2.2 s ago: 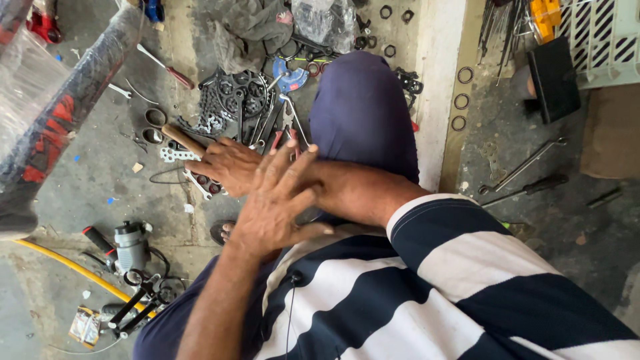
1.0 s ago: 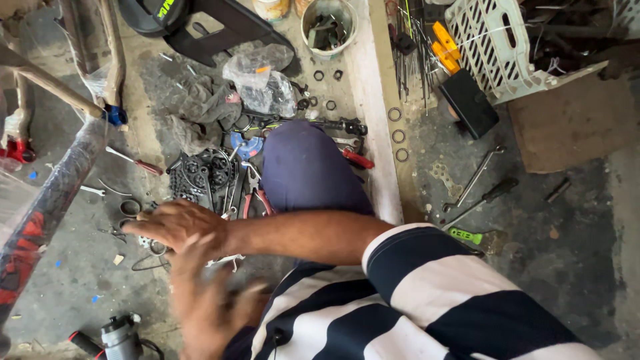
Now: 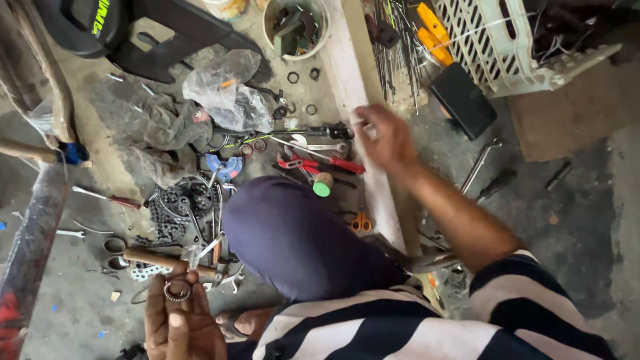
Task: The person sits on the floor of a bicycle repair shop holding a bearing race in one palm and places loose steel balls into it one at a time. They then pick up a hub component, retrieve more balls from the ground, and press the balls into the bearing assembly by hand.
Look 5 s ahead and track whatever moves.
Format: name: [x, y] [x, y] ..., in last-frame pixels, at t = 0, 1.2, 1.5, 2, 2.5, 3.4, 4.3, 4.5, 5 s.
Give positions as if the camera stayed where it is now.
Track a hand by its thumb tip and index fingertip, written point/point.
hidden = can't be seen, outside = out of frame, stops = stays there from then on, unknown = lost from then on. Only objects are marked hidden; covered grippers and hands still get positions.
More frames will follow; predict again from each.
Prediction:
ball bearing retainer ring: [177, 290] [182, 281] [182, 288] [186, 310] [188, 339] [189, 354] outside outside outside
left hand: [170, 316]/[160, 280] [177, 295]/[167, 272] [176, 303]/[167, 280] [177, 328]/[167, 298] outside/[172, 329] outside/[175, 341] outside outside outside
right hand: [356, 127]/[354, 115] [400, 45]/[398, 39] [401, 62]/[400, 46] [386, 77]/[390, 59] [390, 82]/[392, 67] [405, 68]/[408, 54] unknown

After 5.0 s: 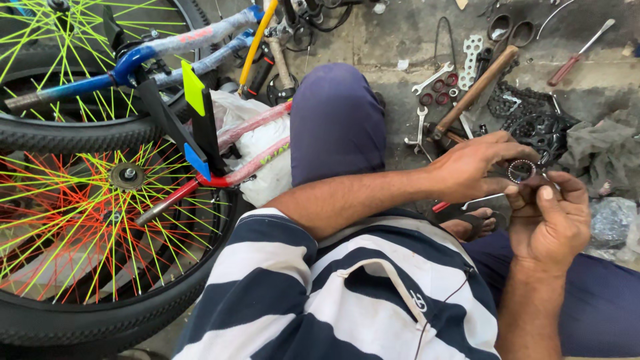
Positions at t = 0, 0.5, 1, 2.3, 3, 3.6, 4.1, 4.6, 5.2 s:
ball bearing retainer ring: [521, 171] [516, 182] [511, 179] [466, 155] [487, 169] [483, 167] [480, 164] [484, 168] [477, 173]
left hand: [510, 191]/[536, 157] [504, 199]/[535, 165] [501, 198]/[533, 164] [459, 171]/[479, 143] [478, 185]/[500, 160] [474, 183]/[496, 158] [473, 179]/[492, 153] [475, 183]/[495, 158] [469, 187]/[488, 163]
right hand: [545, 189]/[552, 184] [525, 200]/[546, 186] [527, 198]/[546, 189] [518, 186]/[549, 180] outside outside outside outside [444, 350]/[447, 350]

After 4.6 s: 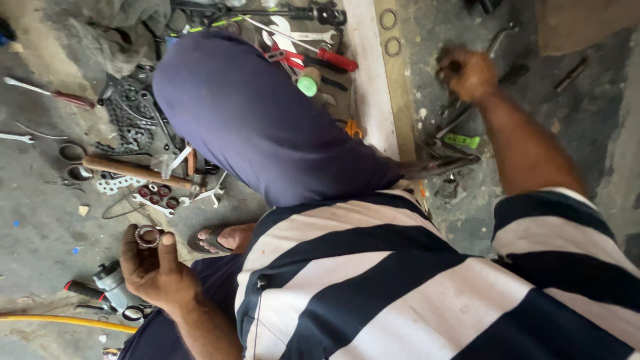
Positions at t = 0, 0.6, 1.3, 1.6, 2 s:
ball bearing retainer ring: [148, 236] [161, 230] [164, 225] [164, 225] [171, 226]
left hand: [168, 234]/[135, 226] [179, 229]/[148, 219] [181, 225]/[152, 216] [181, 225]/[152, 217] [186, 226]/[161, 219]
right hand: [437, 72]/[440, 58] [422, 74]/[424, 66] [440, 19]/[445, 12] outside [275, 11]/outside

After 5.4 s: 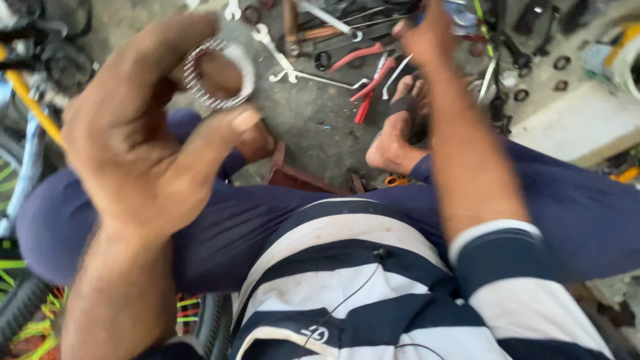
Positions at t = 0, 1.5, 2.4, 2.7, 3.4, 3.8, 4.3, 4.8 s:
ball bearing retainer ring: [219, 74] [209, 70] [212, 56] [214, 55] [174, 5] [176, 5] [179, 20] [314, 92]
wooden-handled hammer: [291, 20] [291, 20] [291, 20] [291, 20] [291, 20] outside outside outside
small clear plastic packet: [315, 5] [315, 5] outside outside hidden hidden hidden outside
left hand: [242, 109]/[193, 49] [240, 101]/[197, 29] [241, 89]/[200, 13] [241, 89]/[197, 9] [211, 47]/outside [211, 47]/outside [214, 66]/outside [320, 128]/[316, 58]
right hand: [393, 22]/outside [361, 26]/[377, 1] [307, 45]/[315, 6] outside outside outside outside [408, 96]/[402, 55]

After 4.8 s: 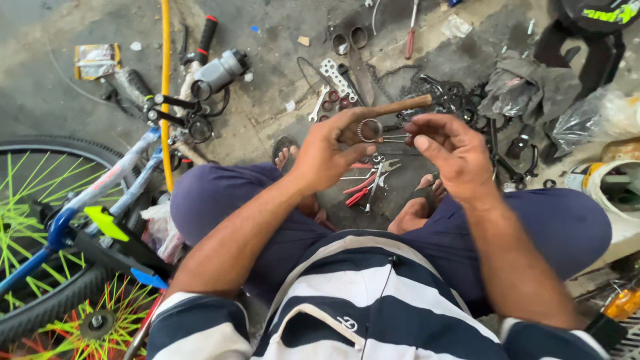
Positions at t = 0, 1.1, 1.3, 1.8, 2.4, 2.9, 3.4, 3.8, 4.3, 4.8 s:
ball bearing retainer ring: [370, 130] [385, 140] [385, 142] [396, 137] [406, 125] [399, 128] [394, 129] [390, 132] stops
left hand: [370, 151]/[374, 113] [385, 158]/[385, 123] [387, 160]/[386, 125] [396, 156]/[392, 120] [404, 144]/[401, 103] [396, 149]/[396, 102] [390, 150]/[396, 108] [389, 151]/[394, 106] [386, 152]/[395, 109] [386, 150]/[393, 114]
right hand: [420, 137]/[417, 120] [400, 148]/[403, 137] [396, 149]/[402, 139] [414, 142]/[416, 133] [420, 123]/[423, 120] [414, 124]/[415, 119] [413, 130]/[413, 120] [410, 130]/[410, 123] stops

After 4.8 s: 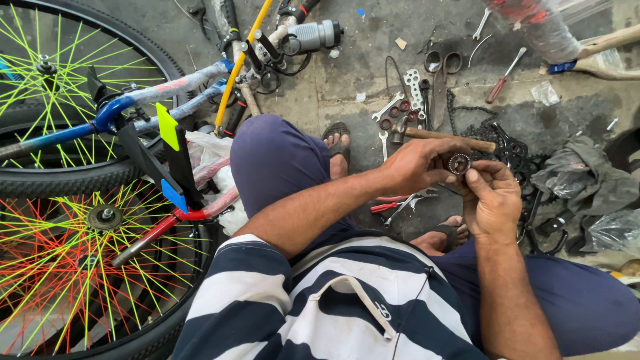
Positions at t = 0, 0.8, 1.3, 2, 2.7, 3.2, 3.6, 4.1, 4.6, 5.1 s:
ball bearing retainer ring: [459, 163] [442, 167] [440, 170] [439, 171] [435, 176] [427, 174] [401, 160] stops
left hand: [451, 181]/[476, 152] [433, 183]/[452, 153] [430, 185]/[449, 155] [427, 186]/[448, 158] [428, 193]/[449, 164] [419, 190]/[437, 160] [395, 175]/[410, 147] stops
right hand: [472, 172]/[477, 166] [465, 177]/[473, 169] [464, 179]/[467, 171] [455, 180]/[453, 171] [448, 184]/[450, 175] [444, 182]/[446, 175] [443, 174]/[456, 162] [548, 301]/[569, 305] outside outside

